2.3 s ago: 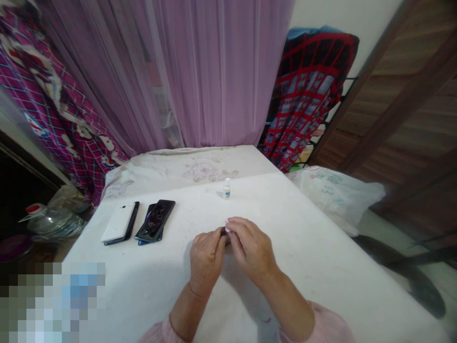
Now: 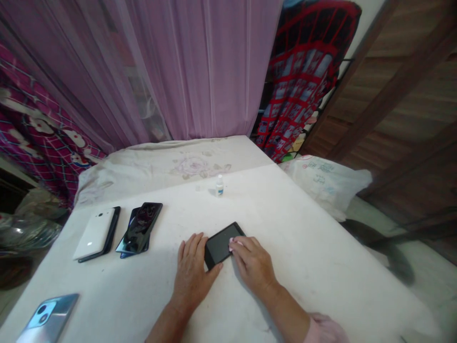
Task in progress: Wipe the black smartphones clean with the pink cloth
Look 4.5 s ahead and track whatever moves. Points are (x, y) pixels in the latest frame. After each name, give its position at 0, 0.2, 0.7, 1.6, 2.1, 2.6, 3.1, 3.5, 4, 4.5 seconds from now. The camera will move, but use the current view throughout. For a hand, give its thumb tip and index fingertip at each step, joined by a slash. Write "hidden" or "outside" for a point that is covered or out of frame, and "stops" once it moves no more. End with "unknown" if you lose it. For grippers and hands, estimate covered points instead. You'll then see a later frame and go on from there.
small pink cloth: (231, 244) (239, 237) (233, 226) (243, 237) (241, 232) (230, 228) (234, 226) (232, 228) (228, 232) (232, 240)
right hand: (235, 249)/(227, 247) (245, 244)/(237, 241) (236, 227)/(229, 225) (246, 240)/(238, 239) (244, 235)/(237, 235) (233, 228)/(226, 229) (235, 226)/(230, 227) (233, 228)/(228, 228) (231, 232)/(226, 231) (235, 240)/(229, 239)

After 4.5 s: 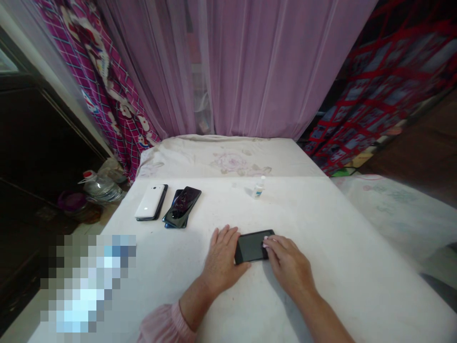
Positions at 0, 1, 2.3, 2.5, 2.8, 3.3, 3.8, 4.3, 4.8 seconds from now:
small pink cloth: (265, 244) (260, 250) (268, 240) (258, 248) (274, 243) (248, 253) (267, 235) (271, 238) (269, 230)
right hand: (269, 244)/(261, 242) (266, 253)/(258, 250) (272, 245)/(265, 242) (264, 252)/(257, 248) (278, 250)/(271, 245) (255, 259)/(246, 256) (271, 238)/(264, 236) (273, 241)/(267, 237) (272, 232)/(266, 230)

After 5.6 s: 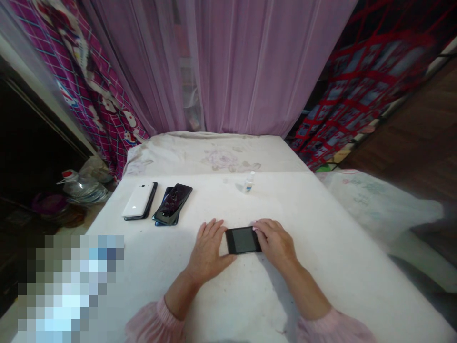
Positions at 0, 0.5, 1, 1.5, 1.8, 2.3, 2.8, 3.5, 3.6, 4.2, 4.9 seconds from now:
small pink cloth: (254, 226) (234, 234) (233, 233) (238, 250) (259, 244) (255, 225) (234, 233) (239, 242) (244, 244) (242, 247) (260, 223)
right hand: (256, 228)/(249, 226) (239, 238)/(231, 238) (238, 236)/(230, 237) (245, 253)/(235, 253) (265, 249)/(256, 248) (259, 226)/(252, 225) (239, 235)/(231, 234) (246, 247)/(237, 245) (251, 248)/(242, 246) (248, 252)/(239, 251) (265, 226)/(258, 225)

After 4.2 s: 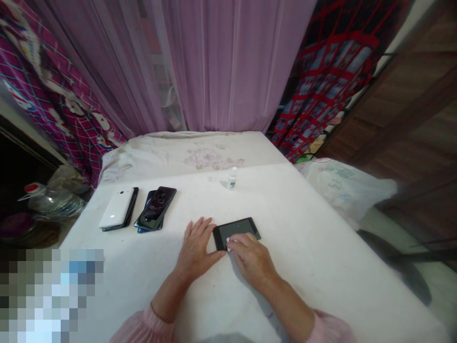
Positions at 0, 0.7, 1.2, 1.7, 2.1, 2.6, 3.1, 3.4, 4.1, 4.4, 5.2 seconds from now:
small pink cloth: (228, 243) (246, 217) (222, 225) (220, 231) (223, 243) (222, 235) (222, 226) (243, 224) (251, 221) (231, 227) (227, 232)
right hand: (234, 247)/(226, 247) (251, 220)/(244, 219) (227, 227)/(220, 227) (226, 234)/(218, 235) (228, 244)/(219, 246) (227, 239)/(219, 240) (227, 229)/(220, 229) (246, 226)/(241, 226) (254, 223)/(249, 222) (236, 228)/(231, 227) (233, 233)/(227, 233)

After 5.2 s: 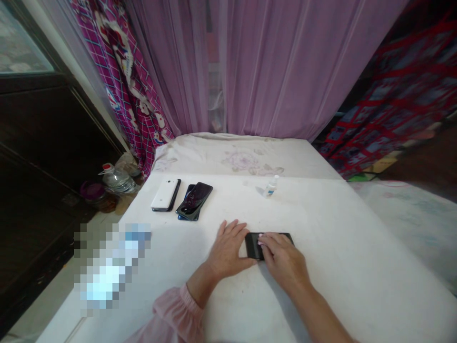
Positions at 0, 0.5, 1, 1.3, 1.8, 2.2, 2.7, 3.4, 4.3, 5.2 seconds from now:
small pink cloth: (260, 239) (251, 236) (253, 232) (259, 251) (261, 243) (265, 233) (274, 232) (282, 232) stops
left hand: (256, 263)/(252, 233) (256, 263)/(251, 232) (256, 264)/(252, 231) (256, 264)/(252, 233) (255, 261)/(252, 232) (252, 261)/(250, 229) (262, 260)/(260, 231) (262, 259)/(258, 232) (260, 257)/(258, 232) (260, 258)/(254, 222)
right hand: (266, 242)/(259, 240) (259, 241)/(250, 239) (257, 238)/(249, 236) (265, 254)/(254, 252) (267, 247)/(258, 245) (270, 236)/(262, 234) (280, 236)/(271, 233) (284, 234)/(277, 232) (289, 235)/(280, 234) (282, 232)/(276, 233)

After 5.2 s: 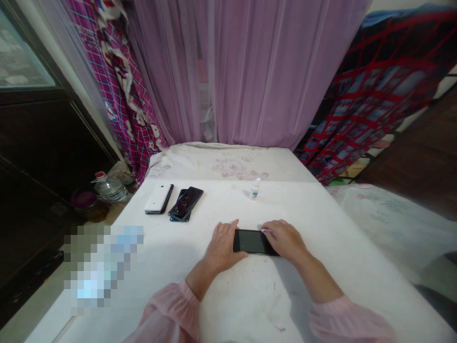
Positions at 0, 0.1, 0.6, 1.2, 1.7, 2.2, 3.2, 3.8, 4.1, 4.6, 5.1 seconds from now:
small pink cloth: (264, 230) (268, 229) (248, 227) (272, 235) (242, 236) (259, 235) (265, 247) (259, 246) (270, 237) (266, 239) (242, 247)
left hand: (246, 254)/(240, 221) (246, 254)/(240, 221) (246, 254)/(239, 219) (238, 253)/(237, 228) stops
right hand: (265, 229)/(260, 231) (268, 229)/(263, 231) (251, 230)/(246, 230) (276, 236)/(270, 235) (246, 239)/(239, 239) (263, 238)/(256, 237) (271, 253)/(262, 250) (265, 252)/(256, 250) (274, 241)/(266, 239) (269, 242)/(262, 241) (247, 247)/(240, 248)

